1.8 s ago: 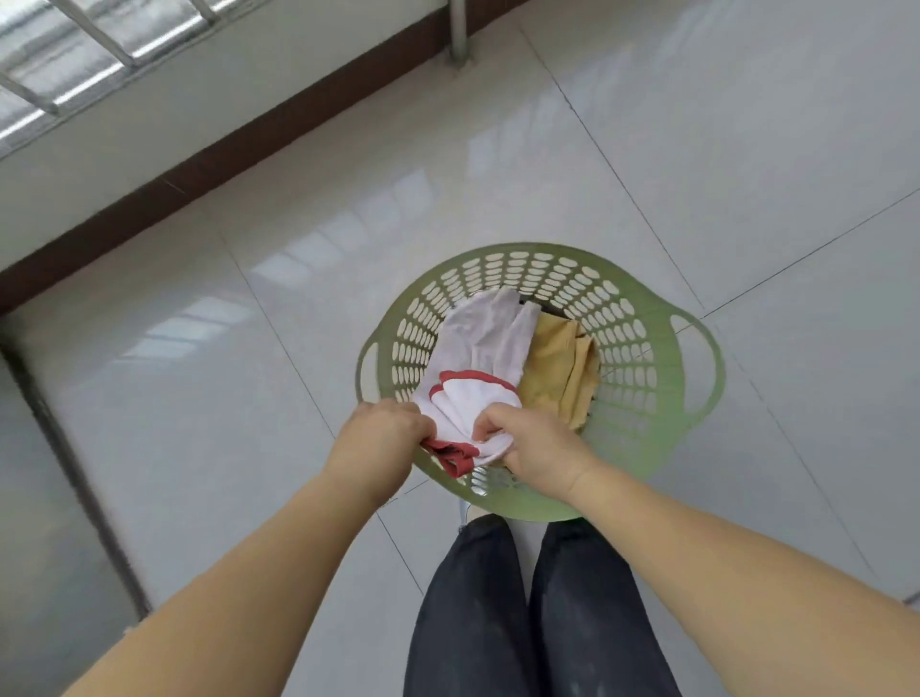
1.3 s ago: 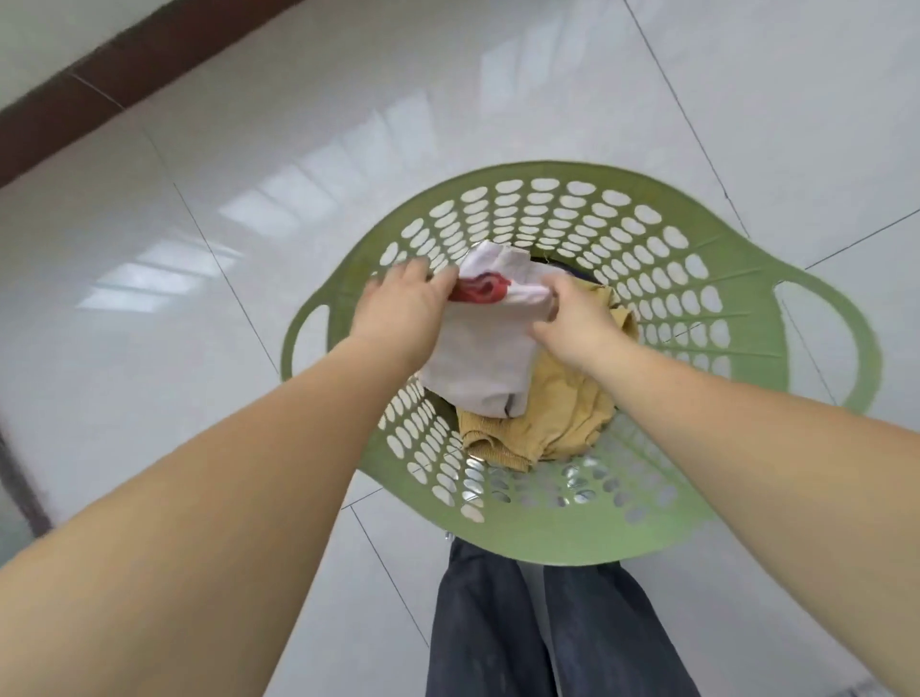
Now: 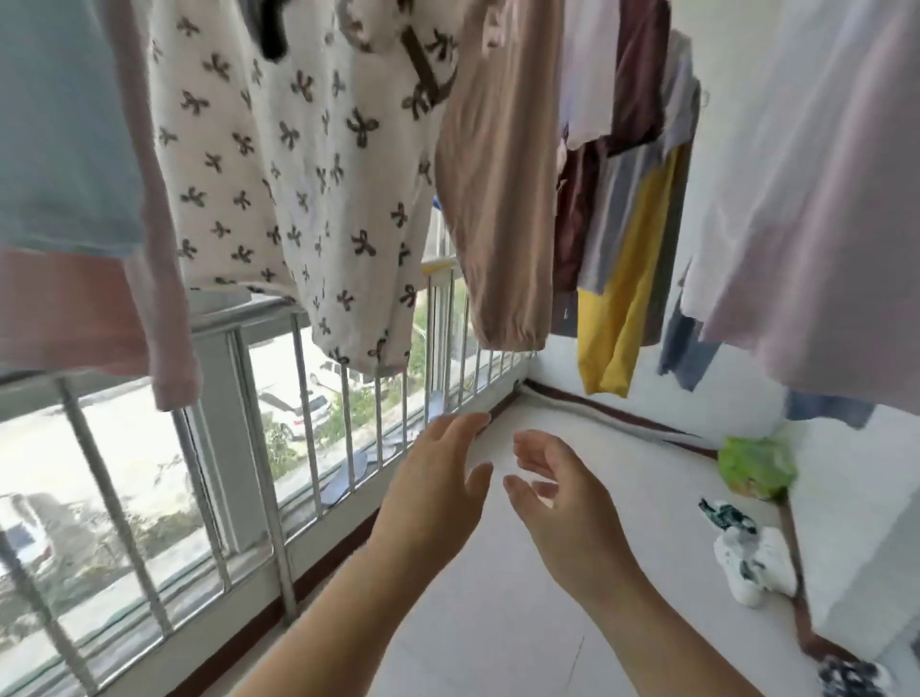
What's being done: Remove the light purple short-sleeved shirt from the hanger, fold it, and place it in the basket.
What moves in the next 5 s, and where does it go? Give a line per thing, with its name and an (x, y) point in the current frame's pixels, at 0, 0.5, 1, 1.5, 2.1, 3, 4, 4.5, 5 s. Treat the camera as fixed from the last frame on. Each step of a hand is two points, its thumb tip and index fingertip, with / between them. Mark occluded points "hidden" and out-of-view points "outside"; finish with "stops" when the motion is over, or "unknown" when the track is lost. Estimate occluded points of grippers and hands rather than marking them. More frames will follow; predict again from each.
light purple short-sleeved shirt: (819, 216) (819, 216) (819, 216) outside outside outside (681, 347) (561, 480) (535, 533)
left hand: (494, 453)/(495, 397) (765, 129)/(805, 39) outside outside outside outside (853, 162)/(841, 170) (658, 304)/(649, 310) (536, 388)/(524, 412)
right hand: (506, 474)/(506, 429) (809, 130)/(810, 64) outside outside outside outside (855, 142)/(851, 98) (682, 494)/(698, 478) (666, 417)/(687, 448)

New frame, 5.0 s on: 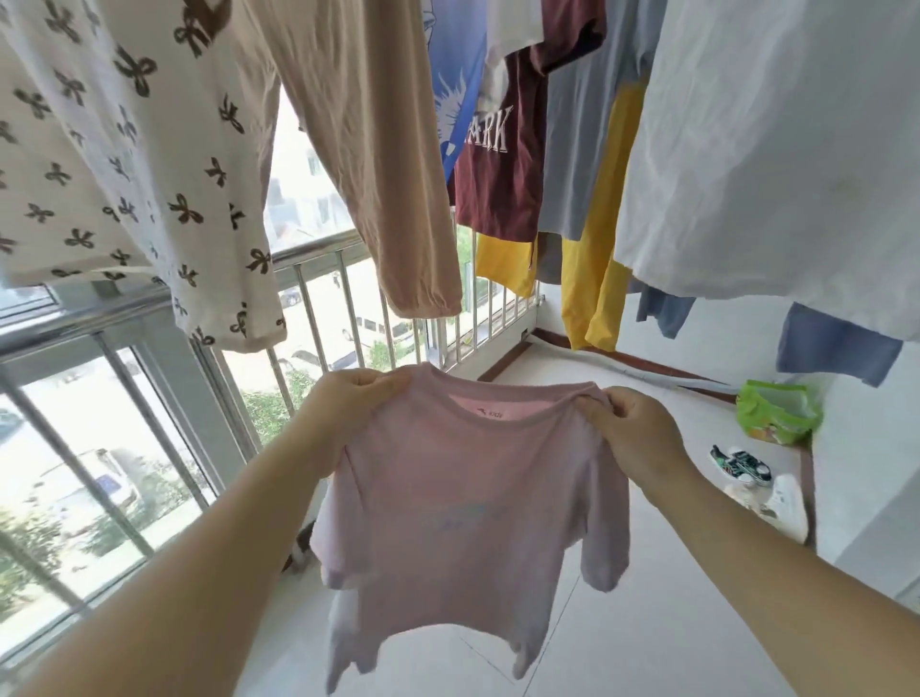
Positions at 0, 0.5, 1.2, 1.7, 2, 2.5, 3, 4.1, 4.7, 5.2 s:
light purple short-sleeved shirt: (467, 510) (522, 522) (504, 477) (533, 448) (502, 469) (481, 476) (425, 538) outside outside outside
left hand: (413, 372)/(406, 398) (498, 383)/(496, 427) (503, 340)/(536, 342) (517, 371)/(505, 354) (520, 369)/(494, 361) (471, 377)/(442, 369) (387, 480)/(366, 482) outside outside outside
right hand: (578, 395)/(600, 430) (521, 377)/(519, 412) (510, 350)/(497, 370) (533, 321)/(522, 342) (553, 381)/(550, 375) (528, 396)/(538, 393) (441, 489)/(427, 469) outside outside outside

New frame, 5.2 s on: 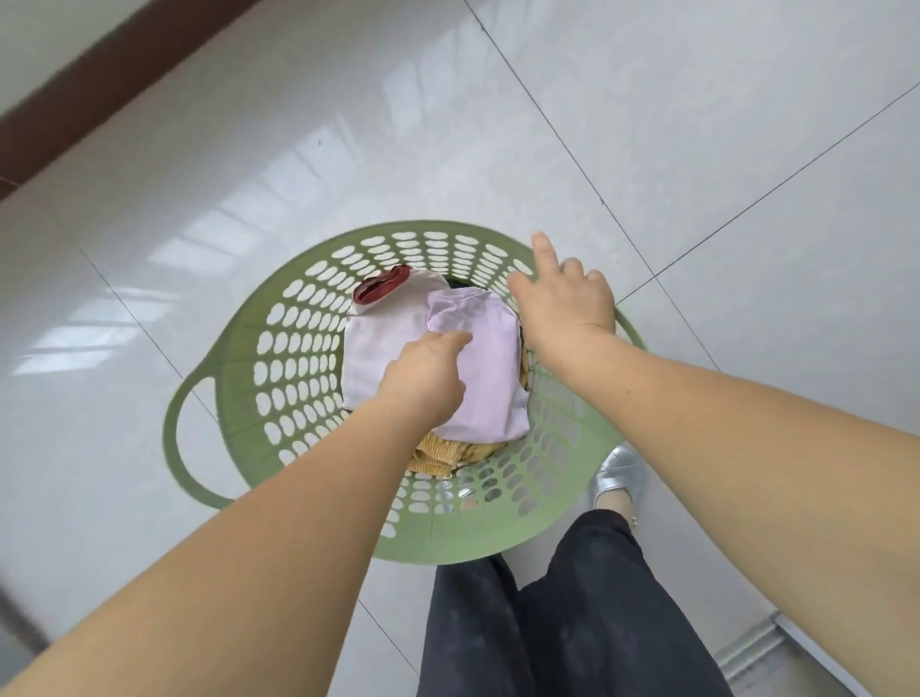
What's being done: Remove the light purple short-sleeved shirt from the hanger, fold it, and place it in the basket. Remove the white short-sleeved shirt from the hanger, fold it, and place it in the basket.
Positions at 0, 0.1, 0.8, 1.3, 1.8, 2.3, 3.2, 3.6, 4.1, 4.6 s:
green laundry basket: (417, 391) (415, 393) (530, 193) outside stops
left hand: (450, 373)/(463, 322) (456, 366)/(466, 316) (595, 258)/(594, 200) unknown
right hand: (541, 297)/(521, 272) (550, 284)/(528, 260) (742, 104)/(696, 84) unknown

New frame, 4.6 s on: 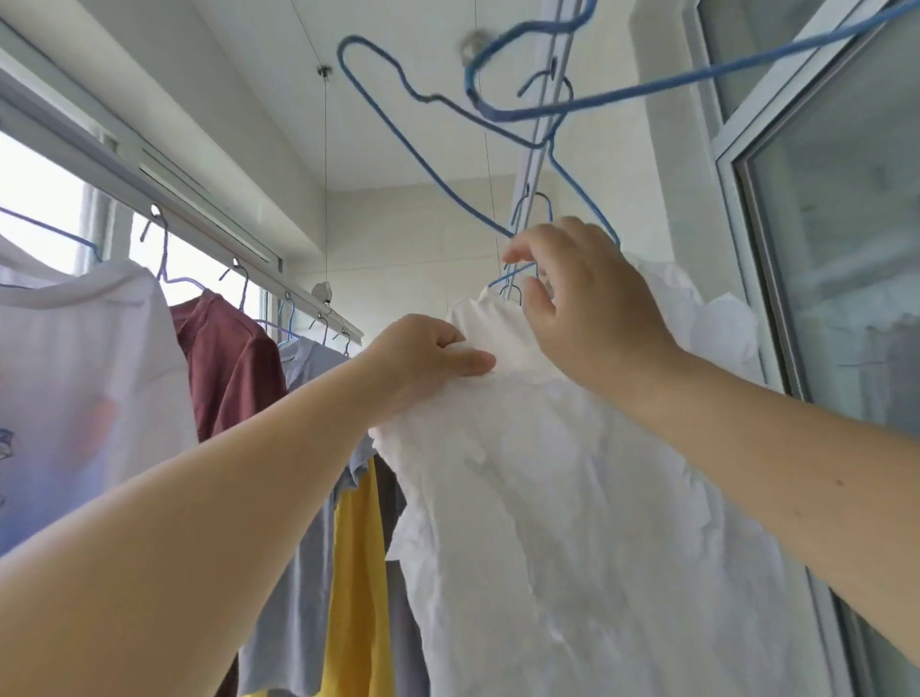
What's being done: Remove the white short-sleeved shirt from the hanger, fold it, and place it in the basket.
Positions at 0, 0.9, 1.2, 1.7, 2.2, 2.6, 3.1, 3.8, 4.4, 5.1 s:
white ruffled short-sleeved shirt: (589, 517) outside outside outside outside outside outside outside hidden hidden
left hand: (493, 359)/(450, 363) (548, 649)/(528, 641) (547, 655)/(515, 614) (411, 657)/(388, 640) outside outside outside outside unknown
right hand: (534, 273)/(507, 250) outside outside outside outside outside outside outside unknown

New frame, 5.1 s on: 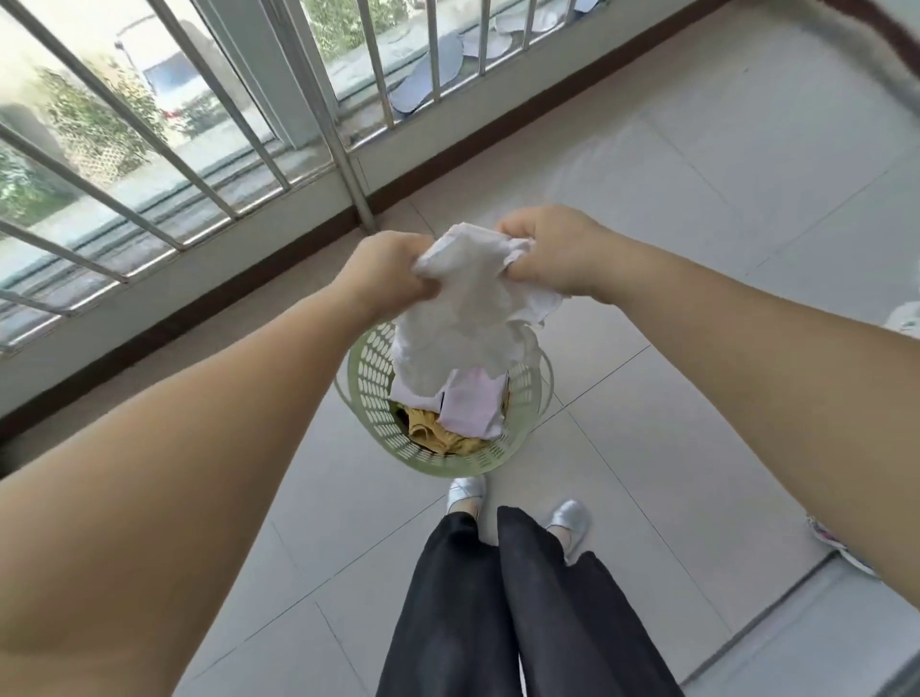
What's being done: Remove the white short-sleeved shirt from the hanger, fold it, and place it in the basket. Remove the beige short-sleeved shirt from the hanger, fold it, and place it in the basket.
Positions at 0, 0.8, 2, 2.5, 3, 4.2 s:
white ruffled short-sleeved shirt: (464, 306) (473, 346) (499, 382) hidden hidden hidden
left hand: (432, 285)/(423, 283) (442, 369)/(451, 374) (556, 352)/(571, 308) outside unknown
right hand: (512, 263)/(508, 267) (504, 382)/(487, 367) (602, 347)/(606, 317) outside unknown

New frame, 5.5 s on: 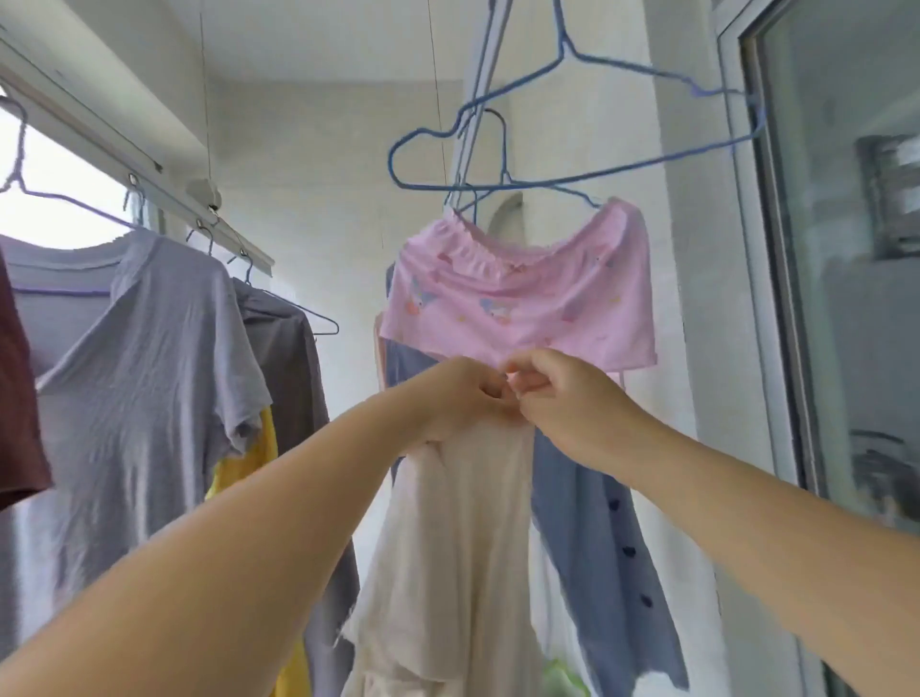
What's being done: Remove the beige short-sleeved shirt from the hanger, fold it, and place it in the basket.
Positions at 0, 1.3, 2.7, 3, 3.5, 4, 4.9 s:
beige short-sleeved shirt: (453, 560) outside hidden hidden hidden hidden hidden
left hand: (528, 412)/(500, 426) outside unknown
right hand: (516, 389)/(489, 362) outside unknown

